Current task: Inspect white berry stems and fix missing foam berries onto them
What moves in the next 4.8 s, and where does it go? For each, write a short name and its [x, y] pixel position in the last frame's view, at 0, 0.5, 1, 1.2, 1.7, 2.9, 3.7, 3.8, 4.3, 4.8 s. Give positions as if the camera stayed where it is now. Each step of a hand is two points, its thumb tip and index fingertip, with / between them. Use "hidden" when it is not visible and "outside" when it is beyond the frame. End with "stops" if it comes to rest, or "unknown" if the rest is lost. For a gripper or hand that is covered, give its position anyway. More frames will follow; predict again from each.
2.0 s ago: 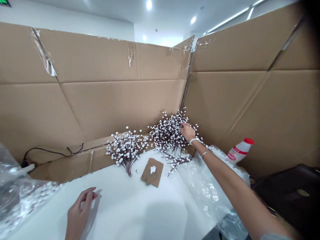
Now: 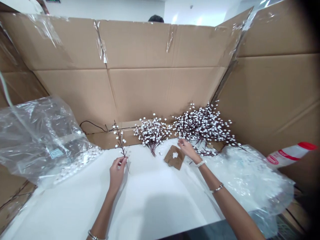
single white berry stem: [121, 143] [124, 143] [128, 144] [128, 145] [121, 143] [100, 143] [103, 144] stops
small cardboard piece with white glue: [174, 157] [173, 158] [170, 161] [170, 162] [170, 171] [135, 164] stops
left hand: [125, 159]/[127, 159] [128, 159]/[129, 160] [131, 161]/[132, 161] [132, 161]/[132, 161] [125, 158]/[126, 159] [107, 157]/[109, 157] stops
right hand: [179, 142]/[177, 141] [176, 149]/[177, 147] [182, 162]/[177, 149] [184, 170]/[170, 147] [181, 178]/[165, 158] [152, 144]/[155, 151] [161, 139]/[161, 143] [162, 138]/[162, 143] [151, 141]/[153, 146] [153, 142]/[155, 146]

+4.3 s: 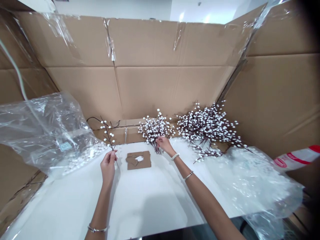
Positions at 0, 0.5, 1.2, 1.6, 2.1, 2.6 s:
single white berry stem: [110, 139] [109, 139] [111, 139] [109, 140] [113, 144] [118, 149]
small bunch of white berry stems: [157, 129] [157, 131] [156, 130] [156, 130] [160, 127] [174, 122]
left hand: [114, 152]/[116, 152] [115, 153]/[117, 152] [116, 153]/[118, 152] [112, 154]/[115, 153] [115, 157]/[117, 158] [118, 161]/[119, 162]
right hand: [155, 139]/[157, 144] [157, 140]/[159, 144] [154, 147]/[164, 138] [156, 144]/[161, 142] [160, 143]/[164, 142] [173, 142]/[171, 145]

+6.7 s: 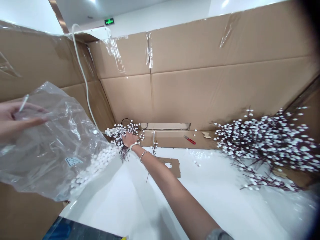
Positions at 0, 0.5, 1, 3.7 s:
clear plastic bag of foam berries: hidden [96, 158] [110, 147] [114, 158]

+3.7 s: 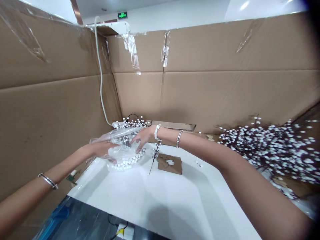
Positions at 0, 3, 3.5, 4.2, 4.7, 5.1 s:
clear plastic bag of foam berries: [122, 148] [120, 154] stops
left hand: [115, 161]/[119, 147] [116, 158]/[115, 150] [116, 171]/[116, 150] [115, 161]/[112, 160] [118, 162]/[119, 153] [125, 161]/[127, 160]
right hand: [136, 151]/[131, 143] [130, 153]/[127, 150] [137, 165]/[126, 146] [131, 157]/[138, 156] [133, 159]/[129, 153] [160, 157]/[153, 152]

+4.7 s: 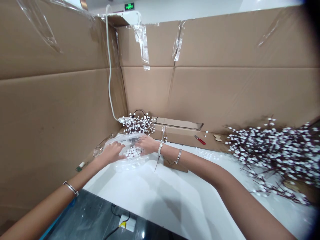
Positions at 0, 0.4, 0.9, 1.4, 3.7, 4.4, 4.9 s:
single white berry stem: [159, 154] [159, 154] [163, 149] [163, 147] [164, 130] stops
left hand: [124, 156]/[125, 148] [133, 155]/[135, 154] [158, 165]/[156, 166] [154, 159]/[155, 160] [167, 148]/[165, 149] stops
right hand: [139, 154]/[135, 148] [169, 153]/[162, 148] [207, 140]/[204, 138] [202, 156]/[198, 156] [229, 138]/[224, 135] [221, 153]/[216, 152] [204, 153]/[199, 152]

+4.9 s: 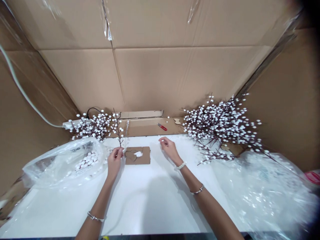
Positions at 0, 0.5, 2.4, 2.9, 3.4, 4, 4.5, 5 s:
single white berry stem: [118, 131] [124, 131] [144, 149] [125, 127] [126, 128] [128, 130] [128, 131] [132, 127]
left hand: [122, 149]/[123, 150] [127, 151]/[129, 151] [141, 165]/[142, 168] [129, 143]/[130, 144] [130, 144]/[131, 145] [131, 146]/[132, 147] [131, 146]/[132, 148] [131, 142]/[131, 144]
right hand: [161, 142]/[159, 142] [144, 146]/[140, 147] [145, 140]/[144, 136] [149, 159]/[153, 161] [149, 158]/[153, 162] [149, 158]/[152, 160] stops

